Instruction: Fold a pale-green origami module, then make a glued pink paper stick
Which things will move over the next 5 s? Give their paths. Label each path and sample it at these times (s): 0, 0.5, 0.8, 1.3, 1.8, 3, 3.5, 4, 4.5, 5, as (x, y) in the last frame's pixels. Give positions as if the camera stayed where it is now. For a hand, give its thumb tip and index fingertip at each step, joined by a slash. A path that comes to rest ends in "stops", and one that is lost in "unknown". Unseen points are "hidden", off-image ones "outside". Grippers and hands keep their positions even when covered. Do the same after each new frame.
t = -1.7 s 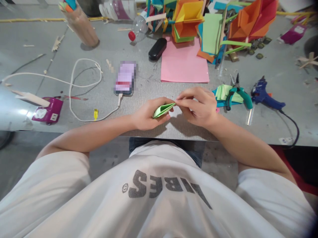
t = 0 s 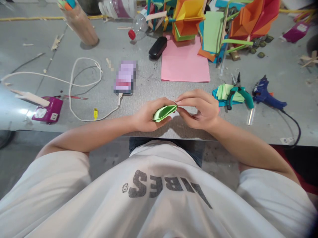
pale-green folded origami paper: (164, 112) (164, 116) (165, 112) (164, 111) (166, 106) (169, 106) (170, 106) (170, 106) (168, 109) (171, 107)
left hand: (170, 120)/(176, 109) (170, 122)/(176, 112) (172, 121)/(177, 107) (171, 115)/(174, 108) (170, 111)/(167, 110) (170, 117)/(170, 105) (167, 104)/(163, 103) (165, 101)/(161, 100) (170, 105)/(168, 104) (165, 98)/(162, 102)
right hand: (177, 110)/(176, 107) (178, 114)/(173, 114) (180, 109)/(175, 110) (180, 110)/(172, 111) (184, 105)/(174, 106) (183, 102)/(178, 103) (182, 101)/(179, 101) (177, 99)/(174, 100) (174, 101)/(172, 105) (182, 97)/(180, 101)

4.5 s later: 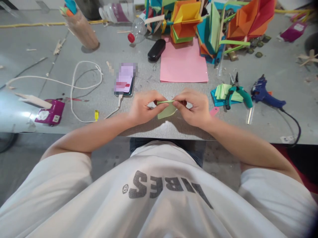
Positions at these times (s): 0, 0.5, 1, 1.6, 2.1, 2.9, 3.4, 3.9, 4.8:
pale-green folded origami paper: (167, 110) (170, 107) (168, 109) (177, 106) (174, 114) (171, 113) (166, 97) (168, 100) (162, 89)
left hand: (169, 105)/(167, 105) (163, 98)/(160, 102) (169, 103)/(164, 107) (171, 108)/(167, 110) (173, 107)/(171, 102) (172, 101)/(163, 112) (159, 83)/(153, 96) (167, 110)/(164, 76) (160, 90)/(157, 84)
right hand: (173, 102)/(171, 105) (181, 98)/(178, 102) (177, 101)/(174, 103) (185, 94)/(184, 99) (172, 101)/(174, 97) (170, 104)/(173, 108) (183, 91)/(182, 98) (179, 86)/(183, 101) (176, 104)/(173, 90)

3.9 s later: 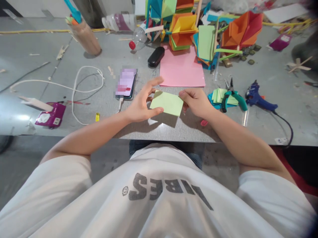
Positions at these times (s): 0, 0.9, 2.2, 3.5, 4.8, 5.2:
pale-green folded origami paper: (167, 103) (161, 93) (169, 113) (166, 112) (163, 103) (161, 102)
left hand: (166, 112)/(163, 81) (160, 94)/(157, 88) (164, 121)/(168, 111) (164, 121)/(172, 99) (162, 114)/(167, 116) (160, 119)/(172, 119)
right hand: (178, 90)/(182, 105) (175, 107)/(172, 94) (174, 106)/(175, 104) (174, 99)/(178, 91) (174, 121)/(178, 115) (174, 118)/(180, 117)

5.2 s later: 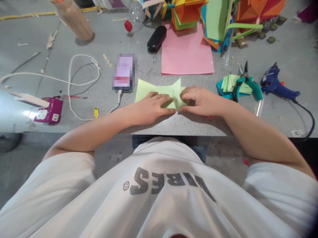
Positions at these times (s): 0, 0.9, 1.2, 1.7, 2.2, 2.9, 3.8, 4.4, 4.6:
pale-green folded origami paper: (163, 93) (166, 98) (167, 98) (166, 97) (168, 97) (166, 93) (170, 97) stops
left hand: (163, 112)/(176, 112) (160, 100)/(160, 91) (159, 100)/(159, 96) (160, 99)/(159, 98) (160, 101)/(159, 99) (159, 105)/(171, 105) (162, 109)/(161, 105) (163, 110)/(161, 103) (166, 111)/(167, 98)
right hand: (178, 111)/(185, 109) (173, 102)/(172, 106) (173, 102)/(169, 103) (171, 98)/(171, 100) (175, 97)/(177, 104) (174, 105)/(178, 101) (177, 105)/(177, 96) (193, 104)/(190, 101) (189, 102)/(189, 101)

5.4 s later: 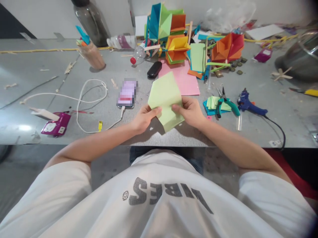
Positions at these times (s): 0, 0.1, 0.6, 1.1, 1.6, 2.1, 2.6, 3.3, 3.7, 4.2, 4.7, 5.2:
pale-green folded origami paper: (166, 101) (168, 108) (169, 115) (163, 112) (172, 115) (171, 118) (171, 117) (171, 117) (173, 117) (173, 118) (171, 118) (170, 119)
left hand: (164, 108)/(163, 107) (163, 108)/(162, 103) (157, 117)/(157, 100) (156, 119)/(158, 99) (162, 127)/(166, 115) (159, 127)/(166, 116) (157, 125)/(161, 115) (159, 123)/(165, 113) (163, 124)/(164, 122) stops
right hand: (168, 109)/(170, 105) (170, 110)/(171, 108) (174, 117)/(169, 114) (170, 123)/(161, 124) (173, 127)/(167, 130) (174, 130)/(168, 135) (173, 131)/(166, 131) (173, 130)/(165, 129) (174, 128)/(167, 129) (176, 123)/(175, 124) (171, 122)/(169, 114) (172, 122)/(166, 115)

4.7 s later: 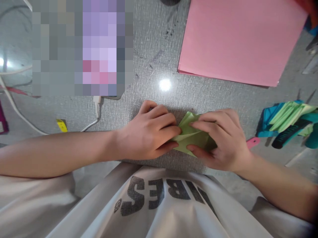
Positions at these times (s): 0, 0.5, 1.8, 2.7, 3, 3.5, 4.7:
pale-green folded origami paper: (190, 134) (187, 134) (184, 133) (188, 134) (187, 133) (184, 132) (182, 144)
left hand: (176, 140)/(175, 134) (175, 141)/(177, 133) (174, 140)/(168, 135) (172, 139)/(168, 133) (174, 136)/(166, 129) (162, 130)/(167, 127) (170, 142)/(165, 133)
right hand: (187, 142)/(189, 126) (189, 138)/(182, 128) (187, 141)/(179, 135) (189, 135)/(195, 132) (191, 129)/(197, 131) (193, 128)/(192, 127) (189, 136)/(176, 126)

